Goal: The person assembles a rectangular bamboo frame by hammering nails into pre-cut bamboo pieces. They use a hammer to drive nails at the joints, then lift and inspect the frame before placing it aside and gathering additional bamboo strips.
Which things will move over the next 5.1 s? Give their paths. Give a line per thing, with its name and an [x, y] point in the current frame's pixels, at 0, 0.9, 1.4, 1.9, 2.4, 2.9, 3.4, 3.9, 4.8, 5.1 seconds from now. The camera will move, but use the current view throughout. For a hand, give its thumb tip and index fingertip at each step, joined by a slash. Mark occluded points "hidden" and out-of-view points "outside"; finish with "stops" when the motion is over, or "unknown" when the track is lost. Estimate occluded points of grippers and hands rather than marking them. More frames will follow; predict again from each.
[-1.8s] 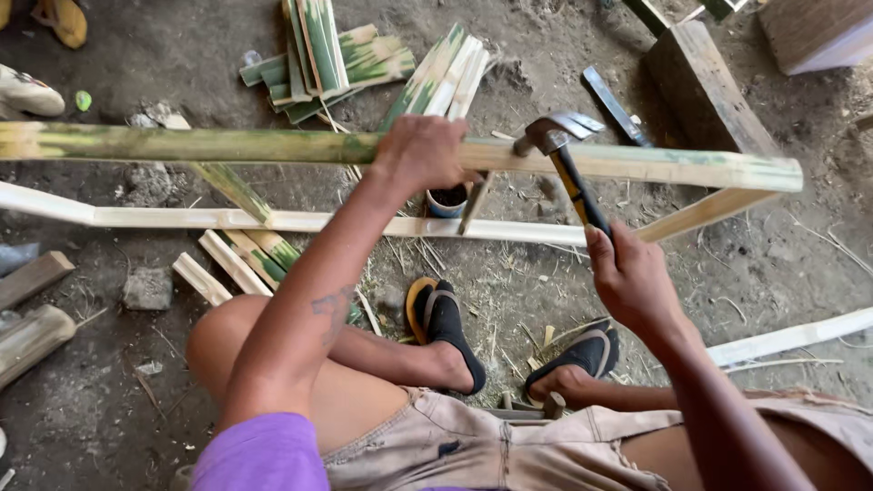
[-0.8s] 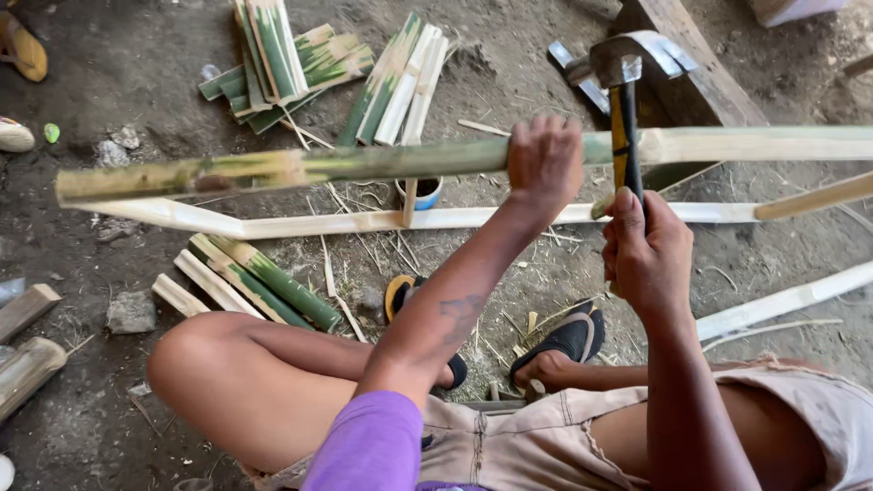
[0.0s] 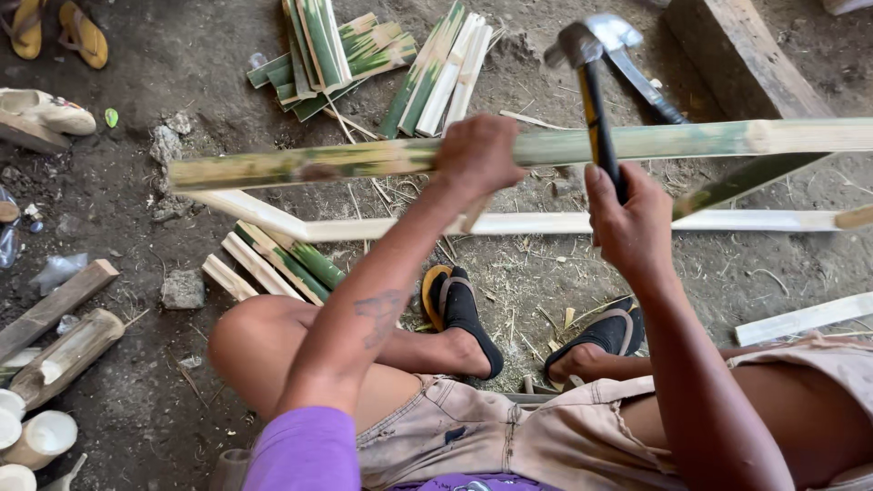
claw hammer with yellow and black handle: [595, 109] [544, 75] [508, 132] [496, 125] [486, 113] [489, 126] [500, 110] [541, 73] [591, 174] [756, 136]
rectangular bamboo frame: [559, 177] [574, 181] [574, 188] [566, 183] [563, 169] [568, 168] [569, 174] [584, 179] stops
small metal nail: hidden hidden hidden hidden hidden hidden hidden [522, 114] [532, 144] [530, 142]
left hand: [520, 171]/[503, 154] [523, 206]/[508, 172] [540, 184]/[531, 144] [530, 186]/[522, 157] [460, 175]/[454, 171] [470, 173]/[463, 169] [461, 163]/[455, 160] [519, 128]/[519, 124] [528, 149]/[524, 147] [526, 150]/[526, 147]
right hand: [589, 170]/[592, 196] [541, 137]/[551, 135] [528, 181]/[545, 145] [528, 180]/[533, 141] [515, 162]/[528, 124] [514, 180]/[531, 141] [515, 170]/[534, 150] [534, 127]/[546, 132] [617, 241]/[621, 245] [697, 234]/[678, 228]

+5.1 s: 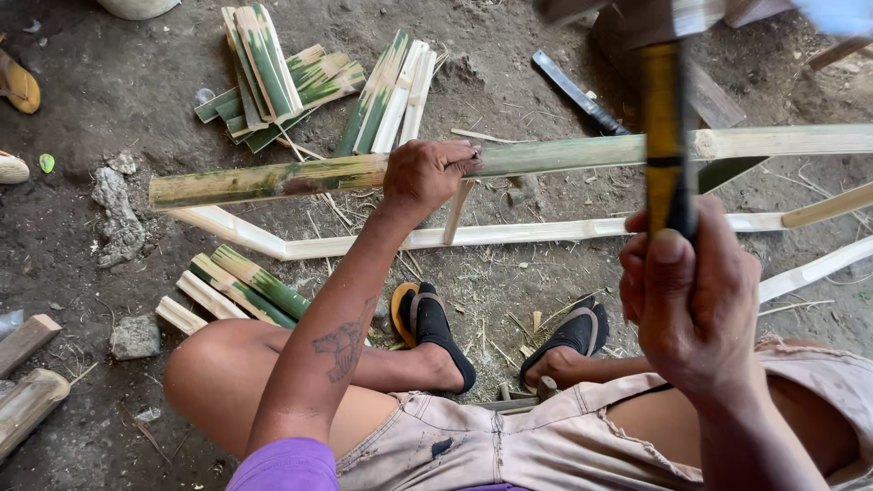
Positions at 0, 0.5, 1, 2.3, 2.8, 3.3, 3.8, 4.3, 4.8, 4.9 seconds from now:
claw hammer with yellow and black handle: [666, 130] [555, 238] [518, 245] [533, 263] [492, 259] [515, 269] [538, 184] [545, 176] [556, 171] [720, 108]
left hand: [476, 163]/[475, 160] [473, 196]/[470, 166] [473, 192]/[456, 166] [472, 201]/[465, 161] [471, 201]/[461, 168] [464, 199]/[467, 155] [472, 193]/[457, 168] [468, 196]/[462, 164] [472, 192]/[463, 163] [469, 193]/[466, 156]
right hand: [628, 223]/[614, 220] [586, 275]/[575, 297] [528, 262]/[510, 275] [579, 270]/[564, 254] [536, 276]/[527, 253] [558, 295]/[559, 270] [582, 237]/[592, 245] [578, 231]/[587, 248] [587, 228]/[586, 243] [686, 225]/[647, 233]

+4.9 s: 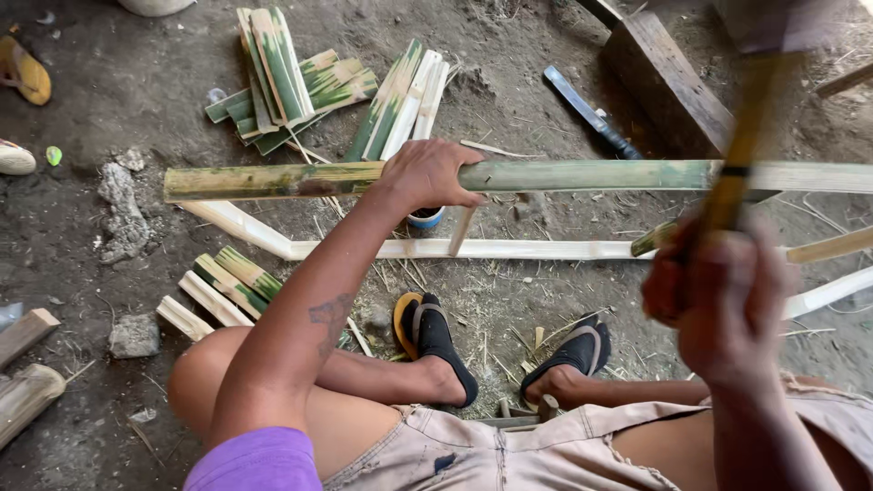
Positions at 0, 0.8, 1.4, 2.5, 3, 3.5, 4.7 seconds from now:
claw hammer with yellow and black handle: [743, 143] [577, 192] [537, 202] [525, 194] [522, 187] [524, 192] [595, 168]
small metal nail: hidden hidden hidden hidden [453, 215] [483, 148] [487, 171]
left hand: [481, 209]/[478, 172] [477, 209]/[465, 182] [489, 208]/[479, 148] [441, 181]/[439, 167] [463, 222]/[471, 195] [488, 151]/[481, 142] [494, 178]/[489, 174]
right hand: [705, 257]/[663, 261] [587, 255]/[586, 269] [552, 251]/[563, 265] [531, 236]/[536, 252] [529, 229]/[536, 244] [530, 234]/[536, 251] [622, 231]/[619, 257]

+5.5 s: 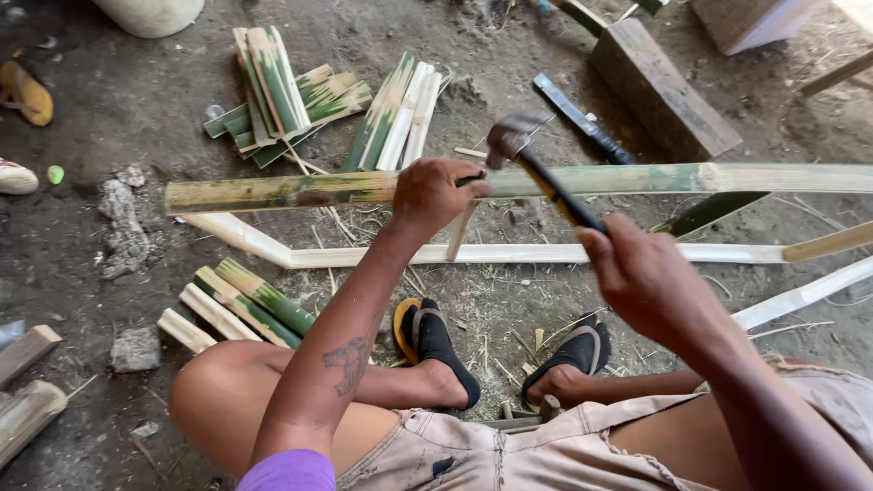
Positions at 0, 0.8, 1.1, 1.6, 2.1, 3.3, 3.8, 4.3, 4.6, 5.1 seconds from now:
claw hammer with yellow and black handle: [550, 184] [663, 133] [673, 120] [564, 164] [545, 257] [537, 328] stops
rectangular bamboo frame: [543, 213] [541, 215] [539, 215] [541, 214] [544, 217] [527, 206] [436, 175] [488, 121] [523, 32] outside
left hand: [490, 195]/[480, 176] [476, 218]/[445, 193] [470, 215]/[447, 192] [471, 216]/[440, 194] [477, 180]/[450, 167] [273, 240]/[258, 245] [214, 319]/[222, 333] [356, 307]/[357, 315] [446, 188]/[447, 199] [613, 145]/[611, 167]
right hand: [590, 236]/[607, 256] [618, 207]/[602, 238] [661, 207]/[631, 239] [587, 219]/[586, 236] [589, 284]/[596, 286] [447, 242]/[449, 237] [419, 248]/[422, 246] [484, 157]/[482, 152] [555, 38]/[557, 33] [689, 266]/[668, 262]

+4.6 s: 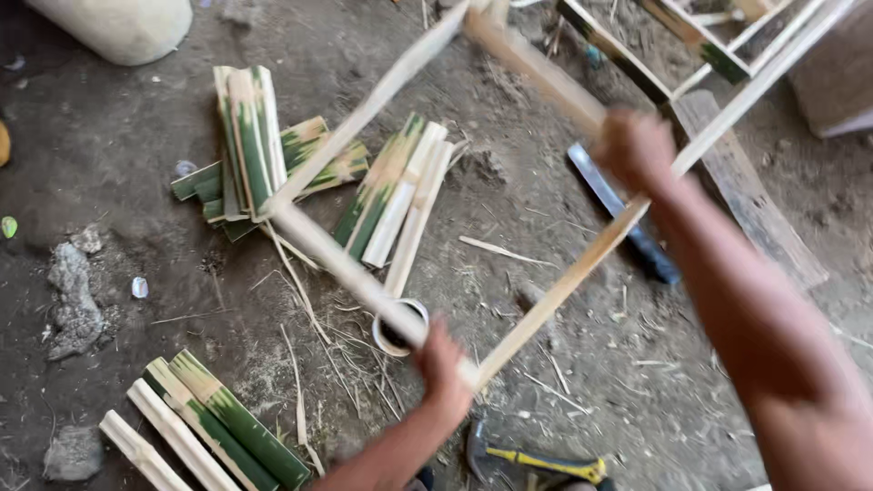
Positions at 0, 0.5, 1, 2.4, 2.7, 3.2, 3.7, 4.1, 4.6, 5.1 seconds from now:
rectangular bamboo frame: [559, 116] outside stops
left hand: [438, 310]/[439, 318] [659, 391]/[652, 414] unknown
right hand: [599, 136]/[603, 127] outside unknown

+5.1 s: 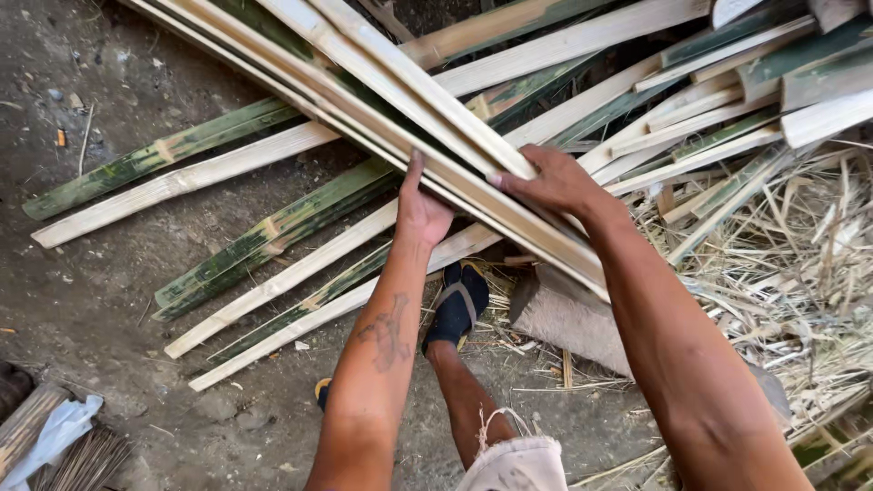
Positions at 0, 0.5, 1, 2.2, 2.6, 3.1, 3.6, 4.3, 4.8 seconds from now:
bundle of long bamboo strips: [382, 109] [317, 226] [311, 297] outside outside outside outside outside outside
left hand: [409, 107]/[449, 114] [367, 298]/[332, 305] [218, 487]/[299, 457] outside outside outside outside outside outside
right hand: [466, 179]/[499, 157] [411, 436]/[428, 359] outside outside outside outside outside outside outside

